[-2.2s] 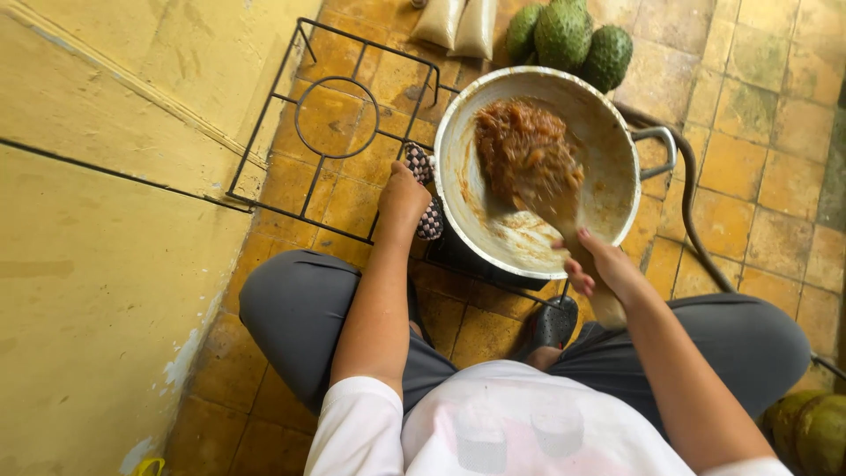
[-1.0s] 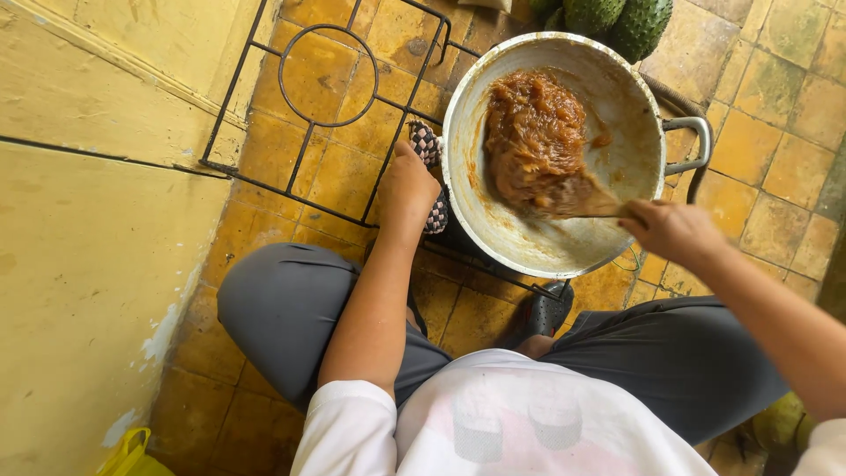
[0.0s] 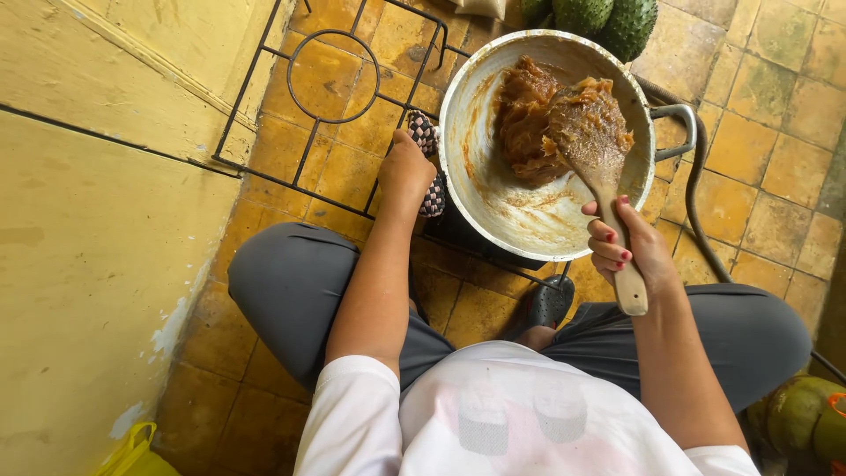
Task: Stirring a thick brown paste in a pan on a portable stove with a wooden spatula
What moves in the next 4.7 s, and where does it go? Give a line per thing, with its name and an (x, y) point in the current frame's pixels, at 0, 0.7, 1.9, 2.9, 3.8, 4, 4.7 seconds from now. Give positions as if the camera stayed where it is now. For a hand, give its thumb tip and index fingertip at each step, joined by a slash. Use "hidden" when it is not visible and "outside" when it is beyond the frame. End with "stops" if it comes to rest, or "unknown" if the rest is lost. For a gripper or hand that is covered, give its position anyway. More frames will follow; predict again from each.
wooden spatula: (604, 188) (643, 215) (499, 172) (612, 199) (647, 152) (633, 110) (613, 197)
right hand: (620, 198)/(586, 206) (661, 245)/(632, 257) (492, 192)/(498, 204) (621, 207)/(591, 222) (653, 171)/(677, 145) (651, 127)/(658, 105) (655, 237)/(628, 201)

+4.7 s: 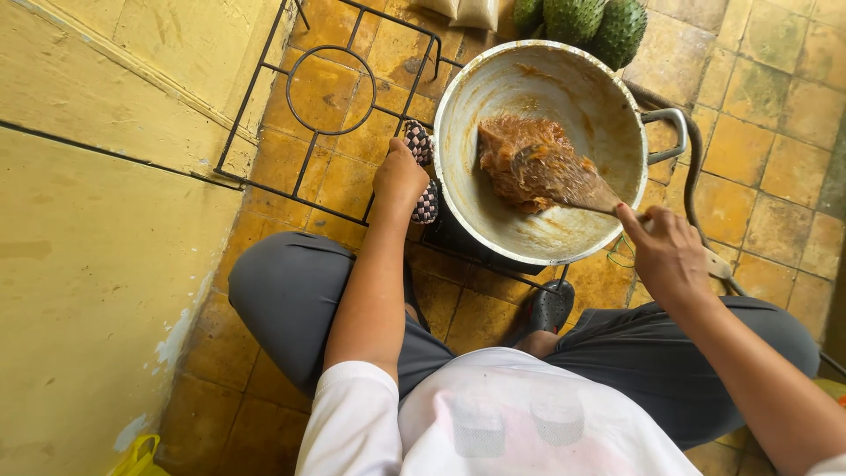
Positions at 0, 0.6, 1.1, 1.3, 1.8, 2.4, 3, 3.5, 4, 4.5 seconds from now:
wooden spatula: (605, 201) (608, 210) (620, 216) (632, 194) (630, 204) (675, 142) (595, 211) (531, 152) (615, 173) (611, 190)
right hand: (649, 239)/(620, 204) (638, 250)/(620, 218) (653, 251)/(642, 230) (668, 236)/(658, 208) (665, 238)/(653, 217) (695, 153)/(712, 147) (608, 221)/(615, 216) (540, 159)/(522, 174) (632, 183)/(596, 197) (620, 193)/(594, 215)

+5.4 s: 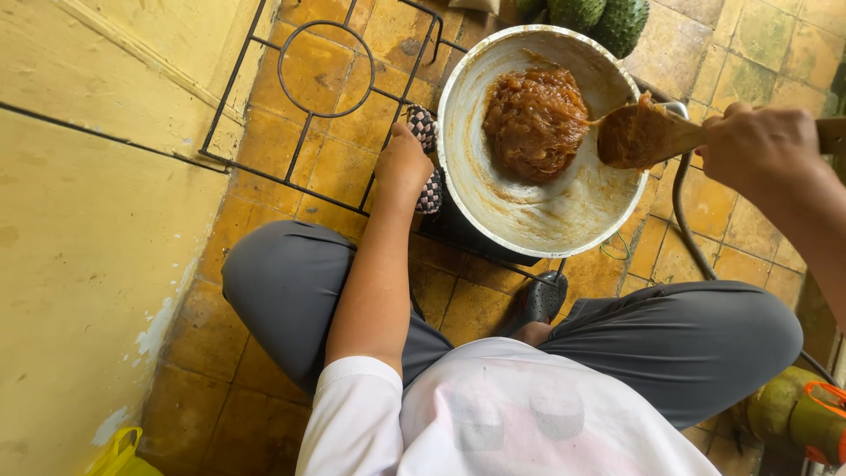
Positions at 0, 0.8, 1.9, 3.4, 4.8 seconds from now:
wooden spatula: (687, 136) (531, 133) (623, 160) (613, 224) (600, 127)
right hand: (709, 134)/(731, 149) (542, 139)/(516, 154) (631, 176)/(593, 187) (641, 246)/(646, 237) (590, 161)/(601, 165)

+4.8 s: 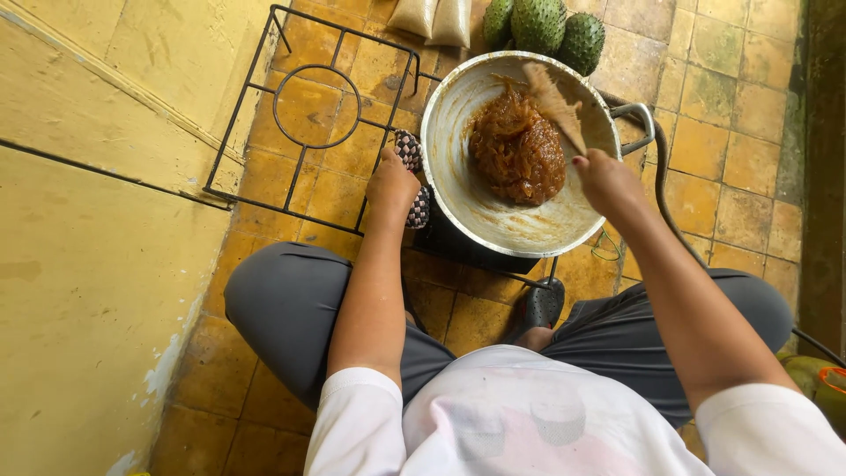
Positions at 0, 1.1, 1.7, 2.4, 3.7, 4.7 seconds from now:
wooden spatula: (572, 135) (645, 188) (609, 131) (580, 172) (613, 176) (548, 194)
right hand: (568, 166)/(579, 170) (664, 199)/(669, 197) (636, 145)/(624, 121) (615, 182)/(594, 175) (623, 189)/(628, 184) (578, 222)/(568, 189)

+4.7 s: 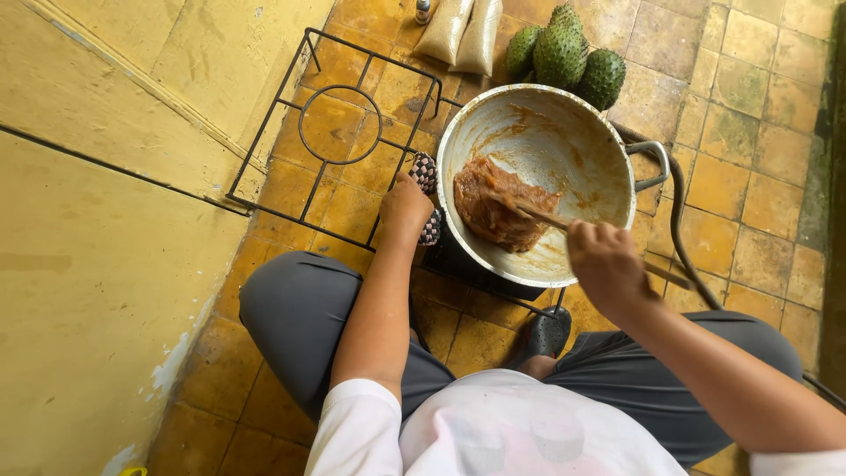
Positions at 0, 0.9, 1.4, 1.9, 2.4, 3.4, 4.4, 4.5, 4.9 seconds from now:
wooden spatula: (558, 223) (649, 173) (608, 233) (513, 230) (570, 209) (618, 247) (533, 166) (547, 182) (584, 234)
right hand: (587, 254)/(579, 221) (664, 183)/(670, 182) (621, 242)/(625, 232) (522, 237)/(519, 254) (582, 212)/(559, 220) (666, 265)/(644, 258) (533, 171)/(521, 196) (552, 181)/(534, 201) (593, 237)/(567, 256)

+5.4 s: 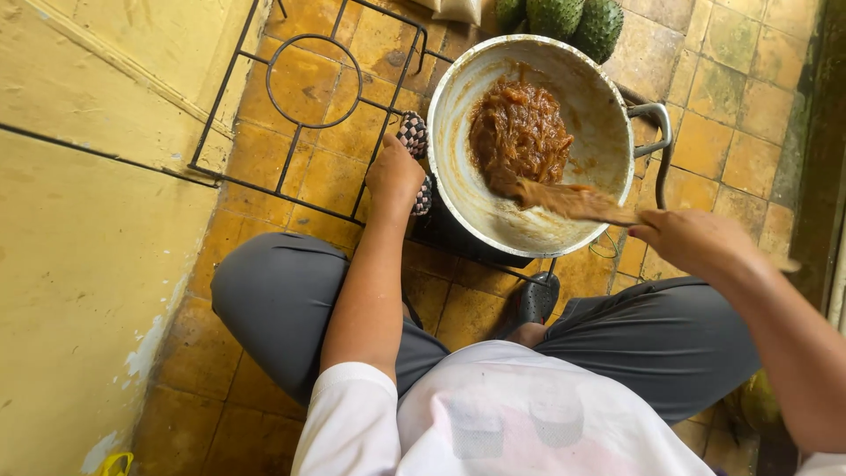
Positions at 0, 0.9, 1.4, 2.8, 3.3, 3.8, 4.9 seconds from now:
wooden spatula: (619, 217) (572, 96) (593, 173) (619, 187) (515, 209) (562, 173) (644, 185)
right hand: (628, 226)/(639, 224) (586, 101)/(583, 97) (618, 170)/(615, 170) (627, 200)/(626, 186) (520, 221)/(528, 223) (573, 172)/(543, 180) (683, 206)/(662, 197)

